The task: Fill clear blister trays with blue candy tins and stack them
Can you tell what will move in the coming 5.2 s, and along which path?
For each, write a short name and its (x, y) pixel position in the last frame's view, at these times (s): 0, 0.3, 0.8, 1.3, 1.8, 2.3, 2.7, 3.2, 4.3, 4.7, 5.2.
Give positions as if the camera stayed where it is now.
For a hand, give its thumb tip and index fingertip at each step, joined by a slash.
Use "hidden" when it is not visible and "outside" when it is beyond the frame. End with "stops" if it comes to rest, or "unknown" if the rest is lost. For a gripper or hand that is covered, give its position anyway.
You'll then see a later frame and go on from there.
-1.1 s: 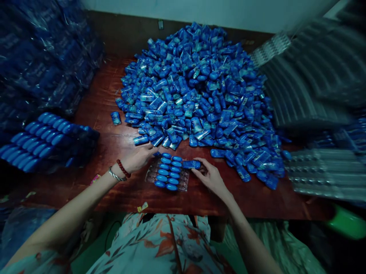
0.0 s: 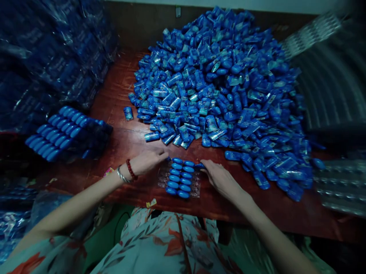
blue candy tin: (167, 159) (164, 167) (167, 163) (171, 154) (166, 155) stops
blue candy tin: hidden hidden hidden hidden hidden (159, 135) (153, 172) (165, 160) stops
blue candy tin: hidden hidden hidden hidden (182, 132) (211, 174) (206, 173) (199, 171) (198, 167) stops
blue candy tin: hidden hidden hidden hidden hidden hidden (165, 145) (165, 145) (163, 138) (143, 170) (161, 167)
blue candy tin: hidden hidden hidden hidden hidden hidden (179, 144) (179, 144) (176, 144) (213, 164) (200, 172)
left hand: (160, 159)/(166, 161) (156, 179)/(166, 174) (160, 176)/(166, 174) (164, 161)/(168, 159) (172, 139)/(168, 129) (159, 139)/(161, 133) (149, 169)/(151, 165) (161, 166)/(169, 160) (164, 142)/(166, 135) (143, 170)/(138, 166) (155, 170)/(163, 165)
right hand: (206, 170)/(197, 164) (210, 177)/(197, 167) (204, 174)/(194, 169) unknown

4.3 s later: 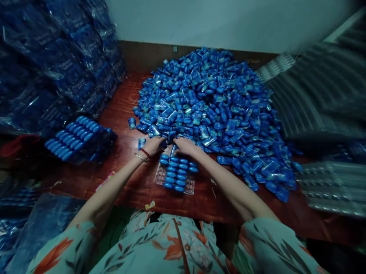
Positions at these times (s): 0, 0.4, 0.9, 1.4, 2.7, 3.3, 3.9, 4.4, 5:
blue candy tin: (162, 144) (145, 170) (161, 167) (163, 167) (163, 164) stops
blue candy tin: (174, 149) (204, 162) (195, 172) stops
blue candy tin: (141, 143) (141, 143) (141, 143) (141, 143) (143, 165) (160, 170) stops
blue candy tin: hidden (185, 150) (185, 150) (185, 150) (194, 153) (194, 181) (192, 180) stops
blue candy tin: hidden hidden hidden hidden hidden hidden hidden (167, 137) (156, 178)
left hand: (163, 148)/(165, 142) (144, 170)/(140, 167) (155, 171)/(163, 167) (160, 171)/(163, 172) (140, 170)/(144, 160) (156, 177)/(162, 172) (157, 179)/(166, 170) (164, 141)/(167, 140) (152, 182)/(157, 177)
right hand: (173, 153)/(173, 144) (207, 161)/(204, 156) (207, 180)/(199, 172) (201, 179)/(192, 173) (194, 156)/(194, 148) (200, 186)/(196, 181) (194, 181)/(190, 174) (180, 145)/(175, 144) (211, 185)/(209, 179)

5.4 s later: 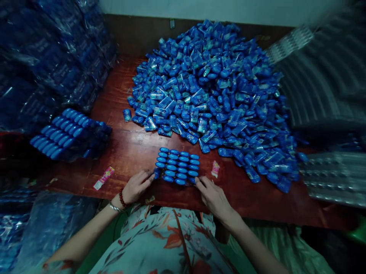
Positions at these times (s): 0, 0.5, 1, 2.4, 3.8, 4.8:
blue candy tin: hidden hidden (164, 133) (156, 174) (158, 177) (157, 173)
blue candy tin: hidden hidden (182, 131) (205, 188) (190, 181) (189, 173)
left hand: (150, 181)/(158, 174) (160, 179)/(165, 179) (163, 135)/(163, 131) (152, 181)/(163, 175) (156, 185)/(163, 181) (158, 184)/(164, 179)
right hand: (202, 186)/(192, 180) (195, 181)/(188, 179) (183, 138)/(183, 129) (210, 193)/(210, 185) (193, 185)/(191, 181) (189, 180)/(184, 173)

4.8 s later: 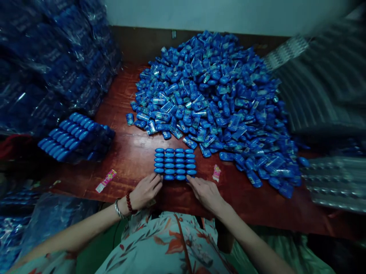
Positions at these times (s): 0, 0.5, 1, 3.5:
clear blister tray of blue tins: (175, 164) (174, 162) (175, 159) (86, 102)
stack of filled blister trays: (76, 139) (76, 139) (76, 139) (97, 121)
left hand: (160, 187)/(166, 183) (174, 164)/(170, 148) (162, 157)/(160, 148) (85, 133)/(85, 126)
right hand: (191, 185)/(186, 177) (175, 167)/(178, 151) (196, 161)/(198, 152) (132, 126)/(134, 122)

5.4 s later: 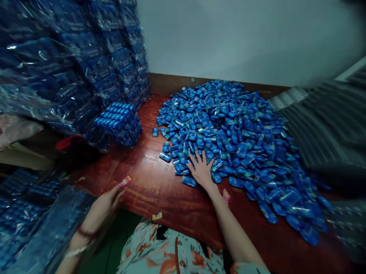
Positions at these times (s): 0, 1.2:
left hand: (131, 185)/(132, 177) (180, 182)/(180, 162)

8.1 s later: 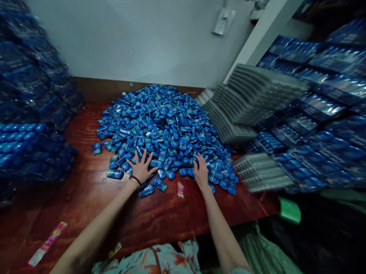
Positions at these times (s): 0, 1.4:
left hand: (157, 167)/(152, 153) (159, 185)/(158, 170)
right hand: (196, 161)/(195, 154) (245, 177)/(257, 168)

